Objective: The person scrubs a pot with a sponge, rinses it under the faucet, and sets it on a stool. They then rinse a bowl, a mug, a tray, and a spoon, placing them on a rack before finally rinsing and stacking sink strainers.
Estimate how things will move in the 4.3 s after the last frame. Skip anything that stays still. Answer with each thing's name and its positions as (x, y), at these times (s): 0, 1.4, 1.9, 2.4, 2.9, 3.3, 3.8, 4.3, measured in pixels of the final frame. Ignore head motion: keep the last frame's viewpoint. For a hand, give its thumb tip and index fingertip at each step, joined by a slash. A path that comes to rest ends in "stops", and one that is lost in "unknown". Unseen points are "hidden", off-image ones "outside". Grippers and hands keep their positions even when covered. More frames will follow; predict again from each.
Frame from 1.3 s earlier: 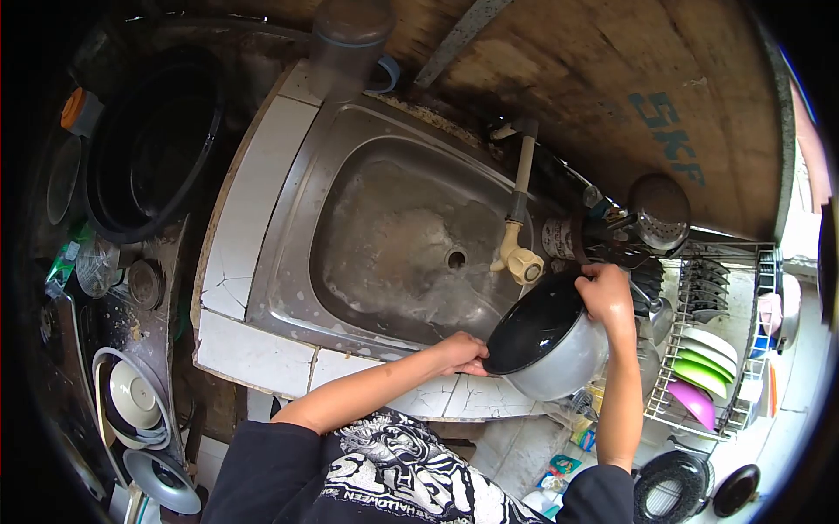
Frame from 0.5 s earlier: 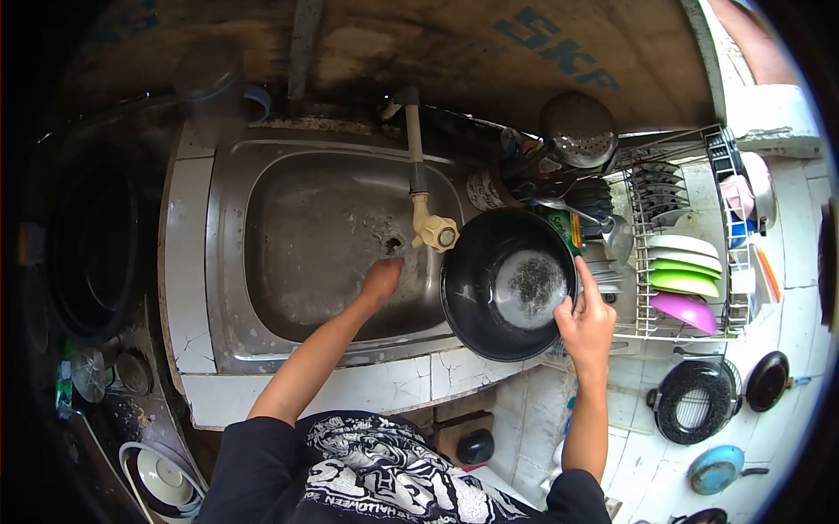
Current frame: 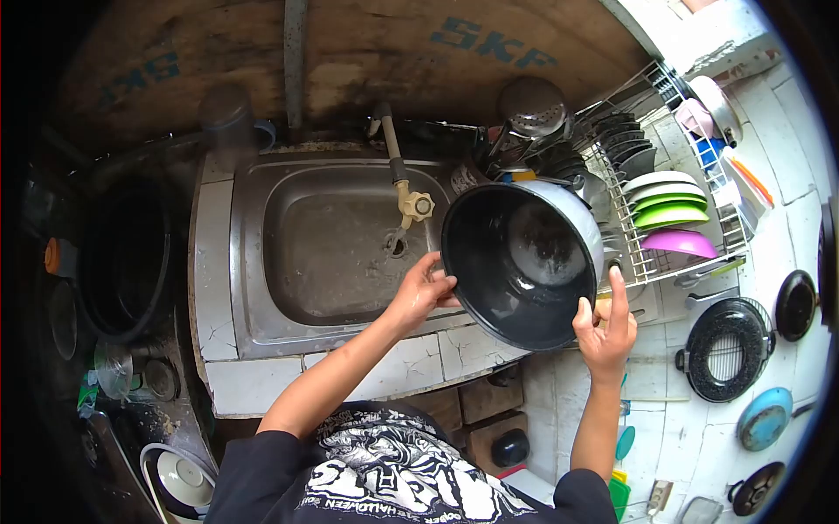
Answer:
silver pot with black interior: (522, 266) (317, 210) (305, 263) (351, 306) (439, 371) (436, 288) (446, 266) (431, 254)
left hand: (453, 279)/(453, 259) (222, 221)/(228, 208) (233, 283)/(244, 268) (275, 295)/(291, 293) (400, 332)/(407, 338) (384, 261)/(392, 264) (400, 251)/(407, 249) (389, 235)/(396, 235)
right hand: (586, 299)/(615, 265) (426, 210)/(422, 189) (435, 255)/(463, 204) (572, 451)/(610, 395) (487, 411)/(501, 394) (475, 292)/(485, 280) (456, 266)/(470, 250) (430, 259)/(443, 240)

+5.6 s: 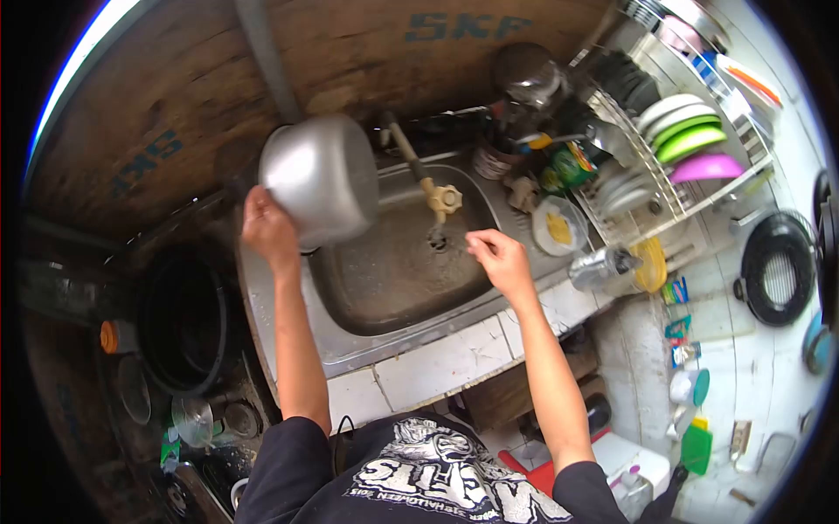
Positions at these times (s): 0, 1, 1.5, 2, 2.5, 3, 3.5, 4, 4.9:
silver pot with black interior: (319, 179) (625, 401) (579, 377) stops
cream ceramic bowl: (272, 504) (272, 504) (272, 504) (272, 504) (272, 504) (272, 504) (280, 509) (279, 507) (378, 453)
left hand: (257, 192)/(255, 187) (518, 404)/(532, 395) (373, 446)/(365, 443) (444, 439)/(438, 430) (420, 487)/(411, 476) outside outside outside outside
right hand: (472, 241)/(470, 238) (624, 432)/(624, 420) (582, 408)/(577, 398) (587, 402)/(580, 397) (549, 419)/(543, 400) outside/(328, 517) outside/(254, 516) (240, 519)/(252, 507) (369, 436)/(360, 442)

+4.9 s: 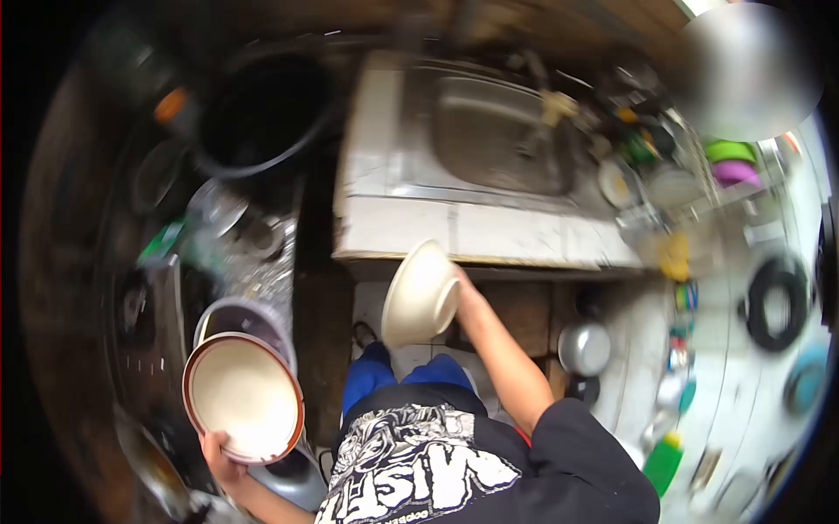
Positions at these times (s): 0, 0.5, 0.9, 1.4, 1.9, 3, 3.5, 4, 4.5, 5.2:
cream ceramic bowl: (419, 295) (530, 400) (533, 379) (542, 309) (548, 304) (587, 296) (587, 296) hidden hidden hidden
cream bowl with brown rim: (243, 398) (484, 327) (498, 319) (495, 339) (512, 343) (548, 331) (561, 313) (552, 303) stops
left hand: (218, 436)/(215, 412) (470, 328)/(474, 329) (494, 317)/(500, 306) (514, 332)/(503, 314) (529, 332)/(520, 320) (566, 293)/(562, 300) (558, 295)/(552, 304) (549, 299)/(543, 286) (550, 307)/(541, 290) (362, 353)/(361, 361)
right hand: (435, 255)/(418, 263) (546, 414)/(546, 398) (538, 410)/(539, 390) (543, 339)/(534, 327) (546, 333)/(541, 319) (575, 335)/(556, 331) (590, 320)/(585, 322) (566, 302)/(575, 310) (562, 303)/(572, 308) (510, 326)/(514, 319)

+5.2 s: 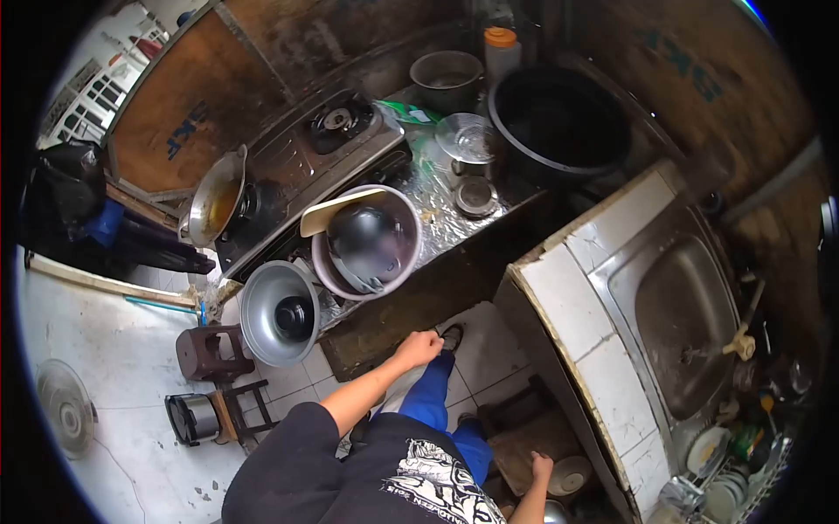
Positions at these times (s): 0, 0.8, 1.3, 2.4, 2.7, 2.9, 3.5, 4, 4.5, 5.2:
smooth black bowl: (363, 237) (364, 232) (441, 282) outside outside outside hidden hidden hidden outside
ribbed black bowl: (294, 317) (294, 317) (294, 317) (294, 317) (294, 317) (294, 317) (294, 317) (294, 317) (293, 317) (354, 289)
left hand: (441, 341)/(433, 345) (313, 323)/(315, 321) (352, 284)/(367, 289) outside outside (491, 520)/(506, 509) (456, 425)/(461, 411) (277, 321)/(273, 321) (283, 314)/(283, 323) (300, 318)/(310, 258)
right hand: (532, 452)/(539, 452) (396, 223)/(386, 226) (488, 255)/(470, 256) outside outside outside (509, 468)/(519, 459) (330, 291)/(339, 295) (284, 319)/(309, 298) (351, 323)/(406, 274)

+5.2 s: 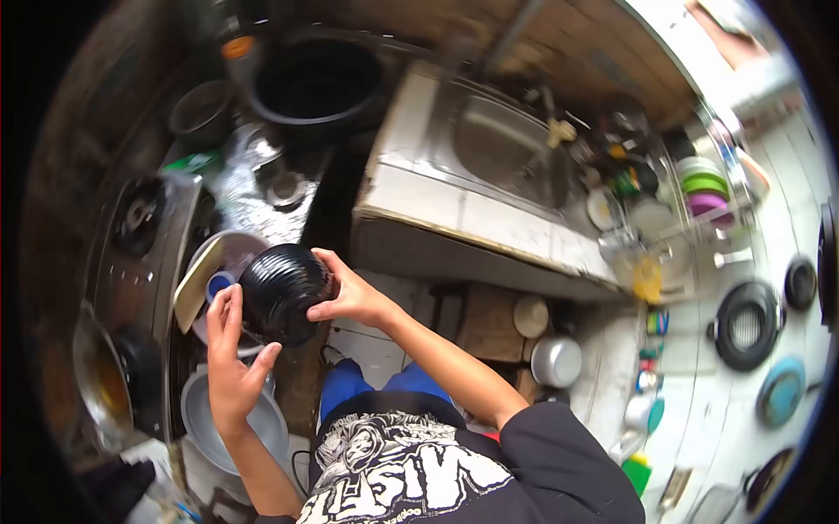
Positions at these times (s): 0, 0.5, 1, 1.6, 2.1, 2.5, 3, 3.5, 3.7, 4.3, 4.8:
ribbed black bowl: (286, 293) (601, 378) (590, 322) (573, 319) stops
gray plastic dish with handle: (248, 343) (248, 343) (248, 343) (248, 343) (248, 343) (248, 343) (243, 310) (231, 318) (225, 314) (207, 309) (245, 211)
gray plastic dish with handle: (238, 324) (238, 324) (238, 324) (238, 324) (238, 324) (238, 324) (237, 324) (221, 326) (214, 323) (186, 316) (222, 201)
left hand: (276, 347)/(242, 287) (559, 334)/(565, 298) (398, 303)/(382, 282) (426, 355)/(399, 342) (445, 354)/(417, 343) (376, 375)/(360, 370) (234, 319)/(230, 331) (234, 322)/(216, 334) (235, 320)/(213, 333) (215, 320)/(175, 315) (260, 264)/(264, 215)
right hand: (310, 315)/(308, 253) (611, 397)/(598, 383) (599, 332)/(584, 325) (583, 320)/(568, 322) (554, 314)/(544, 317) (491, 327)/(485, 324) (277, 323)/(269, 294) (249, 327)/(253, 322) (247, 329)/(248, 328) (212, 320)/(214, 324) (271, 219)/(261, 227)

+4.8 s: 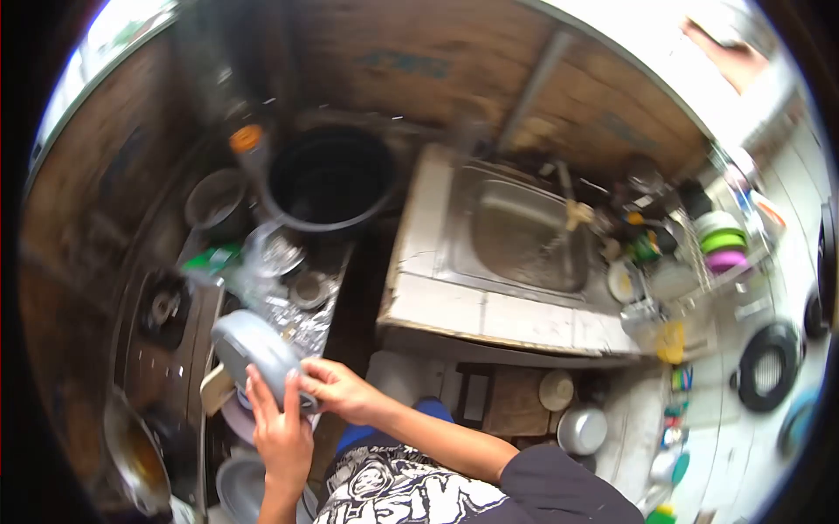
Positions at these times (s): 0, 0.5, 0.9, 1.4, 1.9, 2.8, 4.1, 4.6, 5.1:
gray plastic dish with handle: (271, 350) (518, 265) (671, 271) (678, 246) (667, 250) (664, 250) stops
gray plastic dish with handle: (249, 356) (494, 237) (528, 206) (508, 196) (518, 205) (526, 223) (526, 223) (522, 223) (576, 272)
shallow cream bowl: hidden hidden hidden hidden hidden hidden (670, 261) (677, 275) (638, 401)
left hand: (294, 412)/(292, 376) (479, 290)/(512, 265) (514, 221)/(532, 192) (498, 200)/(507, 179) (509, 204)/(517, 183) (519, 216)/(527, 200) (515, 221)/(523, 203) (510, 223)/(522, 205) (564, 262)/(585, 256)
right hand: (299, 378)/(290, 379) (548, 286)/(531, 284) (681, 292)/(678, 293) (685, 248)/(684, 251) (678, 243)/(676, 241) (670, 243)/(668, 242) (682, 262)/(678, 264) (689, 284)/(686, 284) (653, 425)/(652, 418)

